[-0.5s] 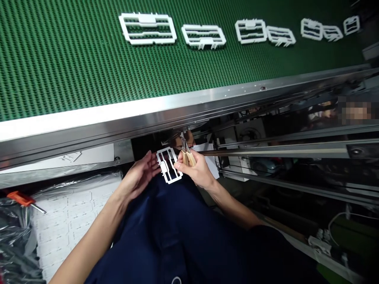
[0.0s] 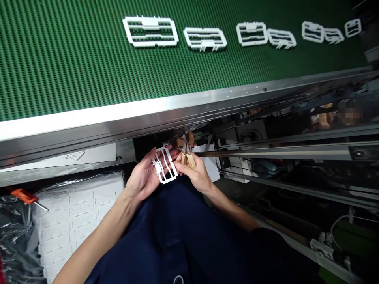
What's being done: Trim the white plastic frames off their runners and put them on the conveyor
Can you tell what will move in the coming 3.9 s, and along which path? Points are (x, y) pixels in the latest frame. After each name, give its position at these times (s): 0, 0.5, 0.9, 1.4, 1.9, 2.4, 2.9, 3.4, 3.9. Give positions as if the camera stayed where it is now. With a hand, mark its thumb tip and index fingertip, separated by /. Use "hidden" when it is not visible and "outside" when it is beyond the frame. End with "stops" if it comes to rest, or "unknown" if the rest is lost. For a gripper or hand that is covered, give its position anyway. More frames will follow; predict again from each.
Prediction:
wooden-handled cutting pliers: (188, 155) (185, 158) (234, 116) outside (175, 142) (187, 147) (185, 146) (186, 144) (186, 148)
white plastic frame: (165, 165) (163, 166) (161, 174) (140, 189) (119, 193) (139, 185) (143, 182) (146, 181) (147, 183)
white plastic frame: (150, 32) (150, 32) (150, 32) (136, 27) (152, 167) (164, 167) (167, 164) stops
left hand: (157, 149)/(171, 146) (151, 147)/(170, 146) (155, 151)/(166, 150) (148, 160)/(153, 160) (129, 167)/(134, 165) (149, 160)/(150, 163) (154, 157)/(153, 160) (156, 157)/(155, 160) (157, 157)/(157, 160)
right hand: (177, 165)/(179, 162) (173, 171)/(178, 164) (204, 134)/(214, 135) (155, 25)/(145, 5) (160, 168)/(170, 157) (178, 155)/(180, 158) (175, 157)/(178, 157) (178, 151)/(179, 157) (175, 160)/(179, 158)

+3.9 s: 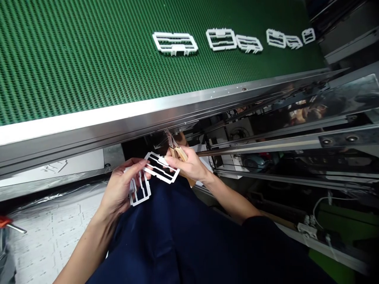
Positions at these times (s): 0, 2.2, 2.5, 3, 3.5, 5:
wooden-handled cutting pliers: (176, 148) (166, 169) (167, 174) (192, 166) (237, 151) (197, 159)
white plastic frame: (139, 188) hidden hidden hidden (167, 175) (146, 175)
white plastic frame: (175, 43) (175, 43) (175, 43) (191, 92) (210, 148) (180, 173)
right hand: (167, 161)/(170, 159) (161, 177)/(162, 176) (165, 180)/(165, 178) unknown

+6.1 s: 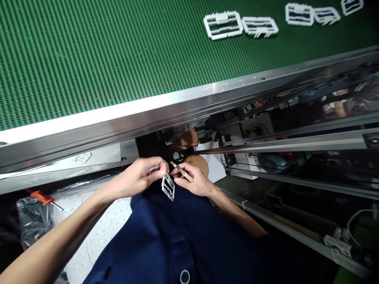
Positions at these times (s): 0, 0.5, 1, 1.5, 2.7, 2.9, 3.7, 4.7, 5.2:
wooden-handled cutting pliers: (182, 172) (188, 172) (187, 171) (186, 169) (191, 163) (190, 164) (189, 164) (154, 159) (142, 165)
white plastic frame: (153, 170) (155, 168) (158, 167) (160, 167) hidden hidden hidden (138, 189) (142, 182)
white plastic frame: (168, 186) (169, 187) (170, 187) (172, 187) (161, 176) (162, 178) (160, 181) (145, 174) hidden
left hand: (169, 173)/(165, 178) (169, 171)/(163, 177) (167, 172)/(165, 177) (171, 172)/(167, 177) (163, 156)/(176, 159) (162, 160)/(177, 163) (159, 163)/(176, 166) (135, 168)/(137, 169) (126, 163)/(134, 163)
right hand: (177, 181)/(176, 174) (194, 175)/(188, 167) (199, 172)/(195, 166) (199, 166)/(200, 166) (194, 164)/(192, 159) (195, 165)/(192, 160) (194, 165)/(194, 165) (149, 173)/(148, 169) (138, 176)/(138, 173)

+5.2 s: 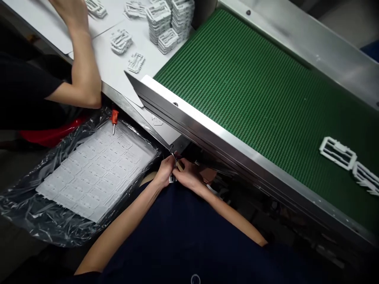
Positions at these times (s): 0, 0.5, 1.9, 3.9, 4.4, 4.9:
wooden-handled cutting pliers: (178, 162) (178, 136) (181, 136) hidden hidden hidden
white plastic frame: (172, 175) (154, 180) hidden hidden hidden (266, 246)
left hand: (178, 154)/(180, 157) (157, 168)/(158, 165) (106, 199)/(105, 202) unknown
right hand: (175, 169)/(175, 167) (169, 140)/(177, 133) (131, 172)/(134, 170) unknown

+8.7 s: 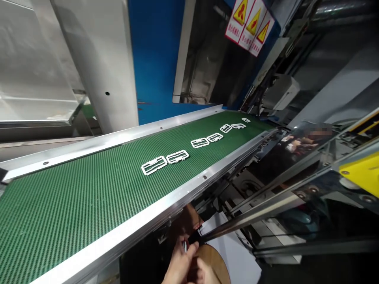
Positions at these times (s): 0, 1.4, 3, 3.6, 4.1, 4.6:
white plastic frame: (185, 246) hidden outside outside outside outside
white plastic frame: (154, 165) (154, 165) (156, 164) outside outside outside
right hand: (189, 273)/(184, 266) (370, 220)/(366, 185) (148, 178)/(146, 166) outside outside outside/(98, 282)

